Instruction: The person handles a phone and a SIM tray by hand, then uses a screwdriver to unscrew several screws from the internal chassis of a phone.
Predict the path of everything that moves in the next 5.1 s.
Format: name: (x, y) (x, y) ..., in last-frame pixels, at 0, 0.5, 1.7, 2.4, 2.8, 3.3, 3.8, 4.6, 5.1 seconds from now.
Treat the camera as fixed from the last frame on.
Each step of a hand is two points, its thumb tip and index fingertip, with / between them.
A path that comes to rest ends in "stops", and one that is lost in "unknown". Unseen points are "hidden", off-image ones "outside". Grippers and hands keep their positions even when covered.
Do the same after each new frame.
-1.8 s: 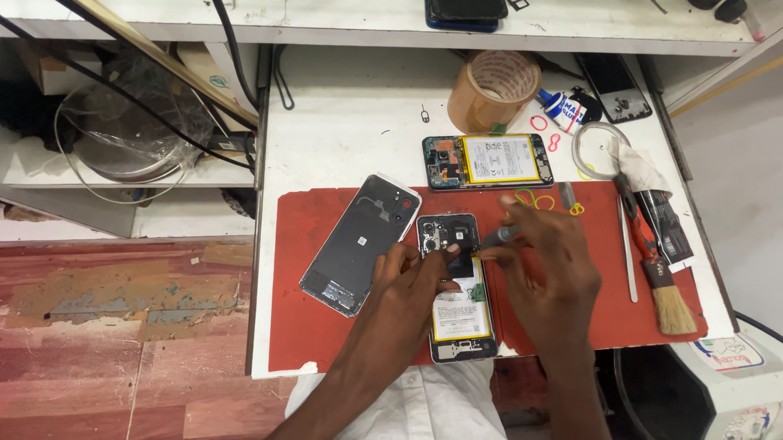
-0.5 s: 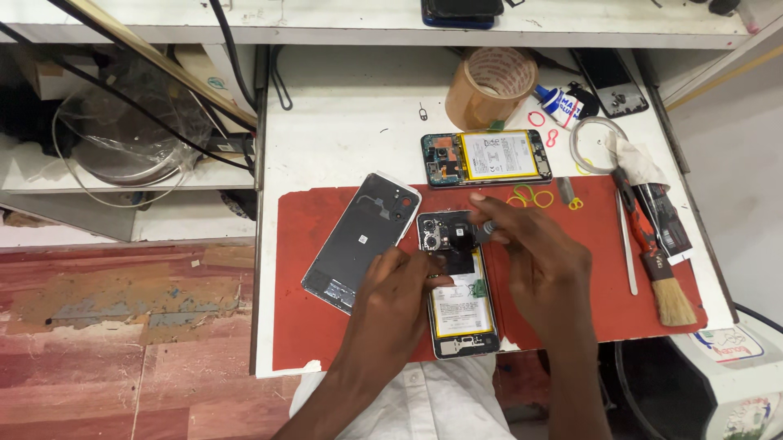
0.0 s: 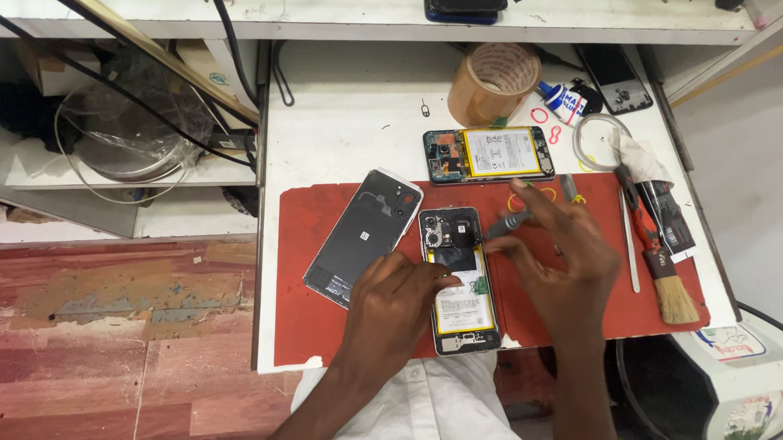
silver precision screwdriver: (507, 225) (497, 230) (517, 243) (513, 242) (518, 243) (512, 219) (505, 217) (472, 231) (468, 229)
left hand: (449, 287)/(443, 276) (475, 327)/(471, 309) (450, 286)/(448, 277) (448, 288)/(447, 274) (439, 292)/(446, 274) (434, 282)/(432, 272) (442, 280)/(434, 274) stops
right hand: (500, 239)/(522, 187) (509, 235)/(505, 188) (505, 249)/(558, 192) (502, 250)/(551, 194) (508, 249)/(561, 195) (499, 222)/(549, 171) (486, 221)/(535, 170) (495, 234)/(476, 198) (491, 235)/(476, 189)

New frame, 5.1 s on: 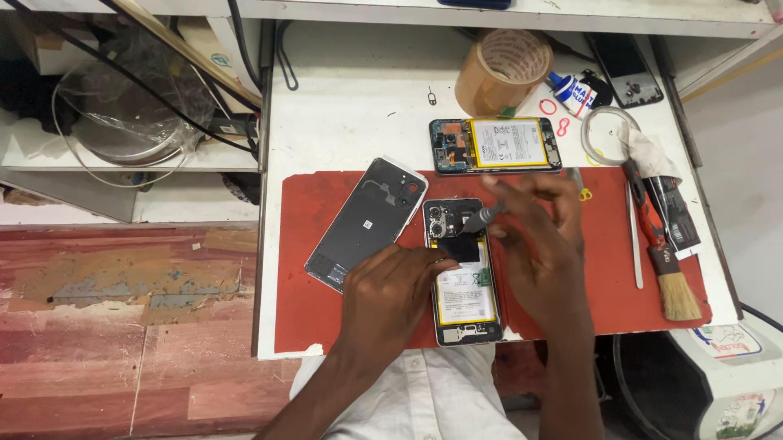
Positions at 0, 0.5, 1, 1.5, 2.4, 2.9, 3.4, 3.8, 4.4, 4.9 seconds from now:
silver precision screwdriver: (480, 219) (476, 219) (478, 221) (505, 233) (514, 209) (488, 207) (451, 228) (447, 230) (455, 217) (453, 216)
left hand: (449, 267)/(437, 263) (440, 261)/(433, 259) (446, 263)/(436, 260) (450, 267)/(439, 261) (415, 251)/(429, 251) (405, 237)/(413, 238) (405, 240)/(413, 240) (405, 241)/(413, 241) (409, 240)/(414, 242) (413, 242)/(416, 243)
right hand: (502, 225)/(490, 178) (494, 221)/(483, 177) (493, 228)/(493, 181) (505, 236)/(555, 186) (506, 216)/(564, 171) (468, 223)/(524, 162) (466, 236)/(457, 193) (468, 238)/(445, 203) (462, 228)/(459, 180) (452, 228)/(458, 180)

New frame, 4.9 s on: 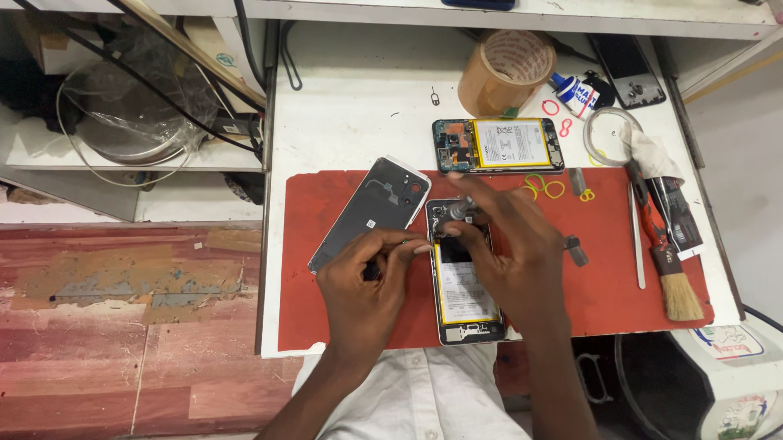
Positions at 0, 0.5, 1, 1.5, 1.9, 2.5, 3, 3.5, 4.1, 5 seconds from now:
silver precision screwdriver: (454, 214) (453, 217) (504, 222) (502, 221) (511, 214) (507, 216) (515, 213) (557, 174) (547, 185) (537, 180)
left hand: (413, 239)/(417, 240) (413, 244)/(424, 242) (433, 255)/(441, 255) (436, 254)/(442, 254) (438, 255)/(443, 251) (433, 255)/(437, 248) (441, 255)/(443, 251) (431, 249)/(435, 249) (424, 237)/(428, 238) (430, 245)/(436, 244)
right hand: (452, 226)/(459, 178) (469, 224)/(465, 177) (508, 236)/(550, 170) (504, 234)/(544, 171) (514, 225)/(557, 164) (507, 228)/(550, 162) (519, 220)/(557, 161) (555, 182)/(586, 136) (535, 188)/(579, 148) (527, 186)/(571, 145)

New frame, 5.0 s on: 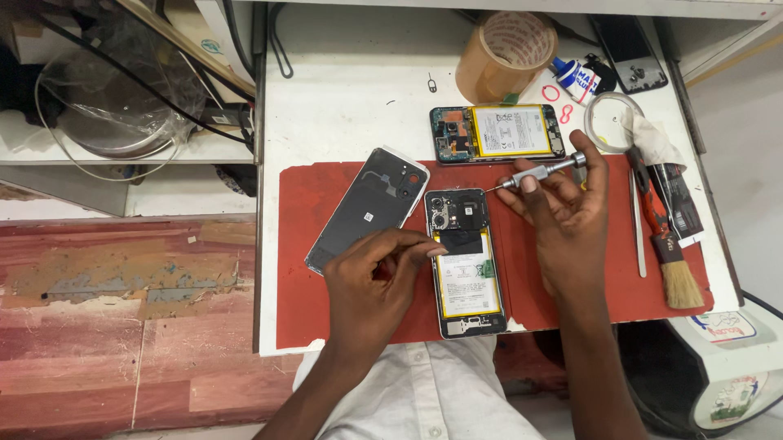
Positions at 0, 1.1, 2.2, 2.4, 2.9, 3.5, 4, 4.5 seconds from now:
silver precision screwdriver: (537, 174) (499, 211) (518, 213) (541, 185) (536, 171) stops
left hand: (427, 244)/(433, 242) (439, 249)/(441, 241) (443, 269)/(448, 249) (446, 263)/(448, 249) (444, 257)/(439, 254) (445, 257)/(438, 255) (444, 264)/(446, 241) (460, 232)/(476, 192)
right hand: (527, 180)/(573, 136) (496, 224)/(523, 167) (519, 224)/(549, 167) (537, 196)/(563, 144) (525, 177)/(563, 135) (526, 175)/(568, 130) stops

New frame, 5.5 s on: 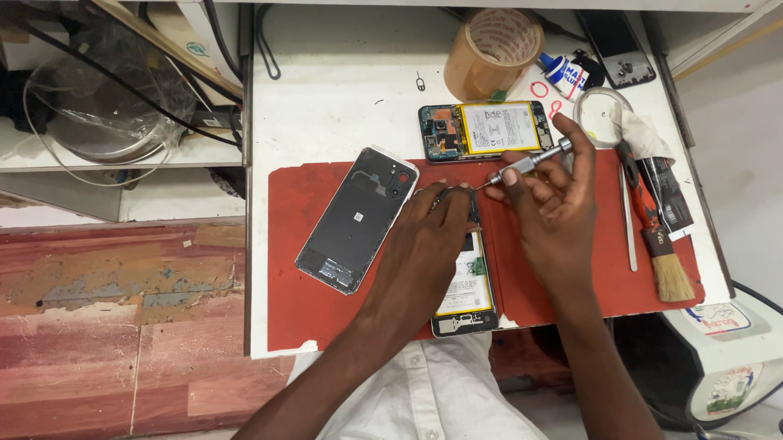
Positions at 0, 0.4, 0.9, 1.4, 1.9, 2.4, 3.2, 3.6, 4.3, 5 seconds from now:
silver precision screwdriver: (525, 165) (487, 178) (492, 173) (495, 170) (501, 167) (502, 169) (511, 167) (505, 190) (500, 193) (511, 143)
left hand: (465, 228)/(463, 194) (437, 235)/(459, 193) (431, 237)/(452, 198) (425, 241)/(452, 206) (424, 239)/(453, 210) (434, 231)/(448, 188) (426, 226)/(430, 218) (435, 229)/(434, 222) (438, 229)/(431, 222) (419, 226)/(420, 225)
right hand: (508, 172)/(557, 118) (488, 188)/(486, 144) (511, 181)/(490, 140) (490, 180)/(495, 136) (509, 172)/(506, 127) (502, 179)/(503, 131) (499, 185)/(531, 120) (521, 216)/(552, 142) (511, 216)/(545, 147) (491, 157)/(536, 89)

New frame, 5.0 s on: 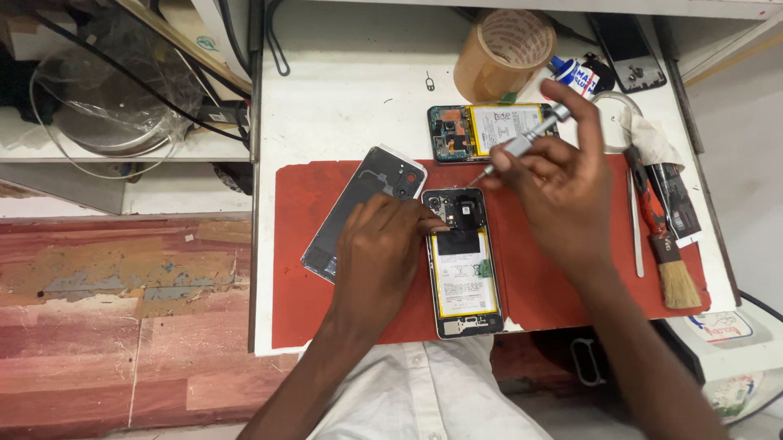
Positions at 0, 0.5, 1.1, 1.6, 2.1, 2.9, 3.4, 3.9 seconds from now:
silver precision screwdriver: (520, 144) (490, 150) (489, 153) (480, 159) (462, 172) (461, 174) (462, 171) (464, 167)
left hand: (425, 226)/(427, 224) (420, 222)/(422, 221) (415, 213)/(417, 218) (416, 211)/(411, 218) (413, 212)/(413, 217) (418, 214)/(417, 215) stops
right hand: (499, 158)/(547, 90) (475, 159)/(505, 100) (473, 161)/(506, 100) (467, 174)/(486, 112) (488, 181)/(454, 143) (486, 181)/(454, 148) (463, 180)/(455, 131) (457, 180)/(465, 118)

